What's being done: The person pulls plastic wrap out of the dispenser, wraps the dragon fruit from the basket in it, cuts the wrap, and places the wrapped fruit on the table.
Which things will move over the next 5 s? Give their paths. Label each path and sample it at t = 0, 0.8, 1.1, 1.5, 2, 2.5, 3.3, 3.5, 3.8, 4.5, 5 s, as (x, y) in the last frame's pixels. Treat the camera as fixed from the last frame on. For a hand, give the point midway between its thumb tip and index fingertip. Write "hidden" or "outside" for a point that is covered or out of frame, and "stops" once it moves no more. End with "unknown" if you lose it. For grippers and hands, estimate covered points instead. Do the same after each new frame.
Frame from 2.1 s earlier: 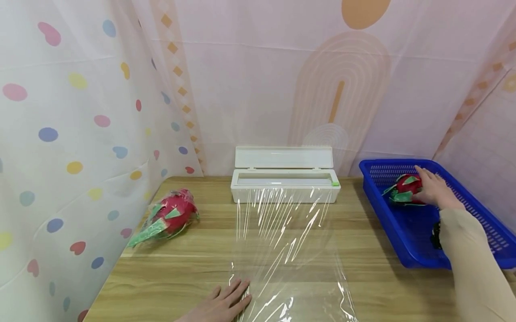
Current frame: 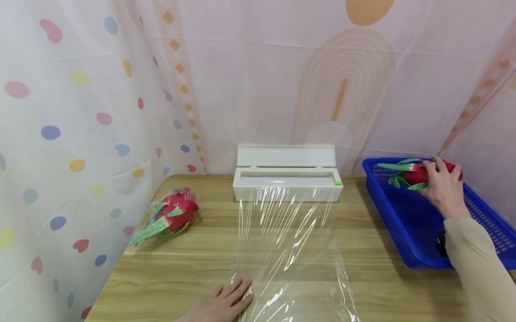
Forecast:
red dragon fruit with green leaves: (423, 174) (409, 158) (391, 161) (358, 176) (313, 213) (289, 239) (290, 245) stops
right hand: (407, 175) (393, 164) (375, 167) (343, 184) (297, 220) (276, 243) (276, 252) (274, 254) (284, 257) (309, 294) (324, 319)

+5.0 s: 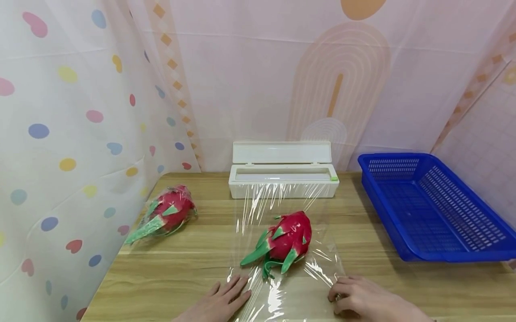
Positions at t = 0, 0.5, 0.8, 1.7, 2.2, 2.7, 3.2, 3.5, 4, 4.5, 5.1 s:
clear plastic wrap sheet: (286, 254) (286, 254) (285, 252) (277, 244) (275, 237) (275, 235) (273, 234) (273, 234) (274, 233) (278, 224) (280, 220)
right hand: (321, 315) (328, 315) (324, 295) (300, 239) (277, 221) (274, 226) (270, 234) stops

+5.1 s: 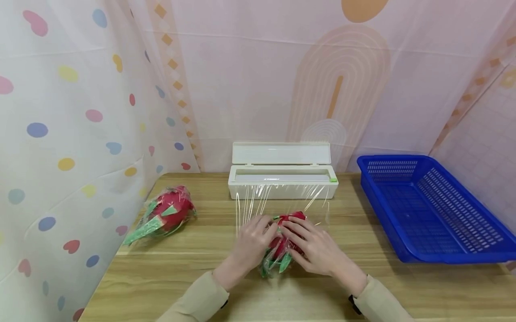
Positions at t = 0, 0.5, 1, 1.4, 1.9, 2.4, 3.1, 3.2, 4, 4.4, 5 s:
red dragon fruit with green leaves: (283, 241) (284, 240) (285, 240) (285, 239) (286, 235) (284, 227) (280, 223) (280, 222) (280, 215) (281, 213) (278, 209)
clear plastic wrap sheet: (280, 221) (280, 220) (280, 220) (280, 219) (281, 219) (283, 215) (283, 214) (283, 214) (282, 211) (282, 210) (280, 207)
left hand: (266, 228) (272, 233) (273, 240) (272, 237) (276, 238) (274, 227) (270, 215) (269, 214) (259, 195) (273, 206) (265, 209)
right hand: (271, 237) (271, 237) (272, 235) (271, 242) (272, 238) (273, 228) (269, 225) (269, 224) (269, 211) (270, 209) (266, 204)

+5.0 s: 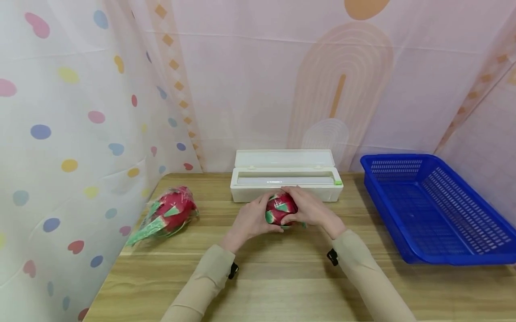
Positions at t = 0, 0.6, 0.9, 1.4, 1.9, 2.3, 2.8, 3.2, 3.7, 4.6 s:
left hand: (267, 210) (265, 212) (268, 212) (270, 210) (277, 204) (295, 189) (323, 184) (328, 190) stops
right hand: (269, 204) (298, 177) (317, 175) (323, 179) (323, 183) stops

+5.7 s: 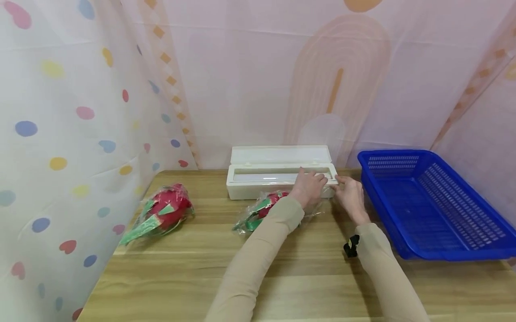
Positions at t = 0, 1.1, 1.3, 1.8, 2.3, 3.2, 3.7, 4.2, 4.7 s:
clear plastic wrap sheet: (275, 205) (285, 209) stops
left hand: (312, 186) (286, 181) (281, 181) (276, 181) (272, 182) (267, 184) (241, 183) (224, 183) (225, 183)

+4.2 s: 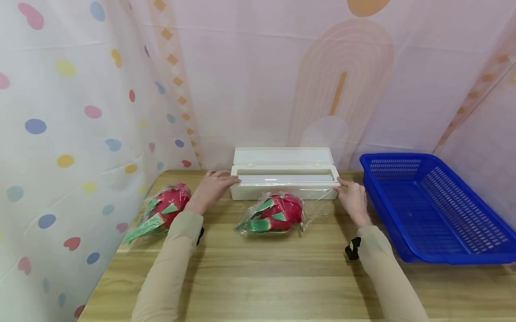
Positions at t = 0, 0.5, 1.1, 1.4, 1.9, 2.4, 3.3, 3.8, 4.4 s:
clear plastic wrap sheet: (285, 210) (285, 211) (287, 211) (288, 211) (288, 210) (282, 211) (279, 210) (278, 211) (275, 213)
left hand: (226, 183) (228, 183) (268, 205) (271, 207) (275, 208) (275, 208) (275, 207) (264, 199) (238, 185)
right hand: (323, 181) (323, 181) (324, 182) (323, 182) (311, 177) (276, 189) (273, 203) (270, 199) (270, 200)

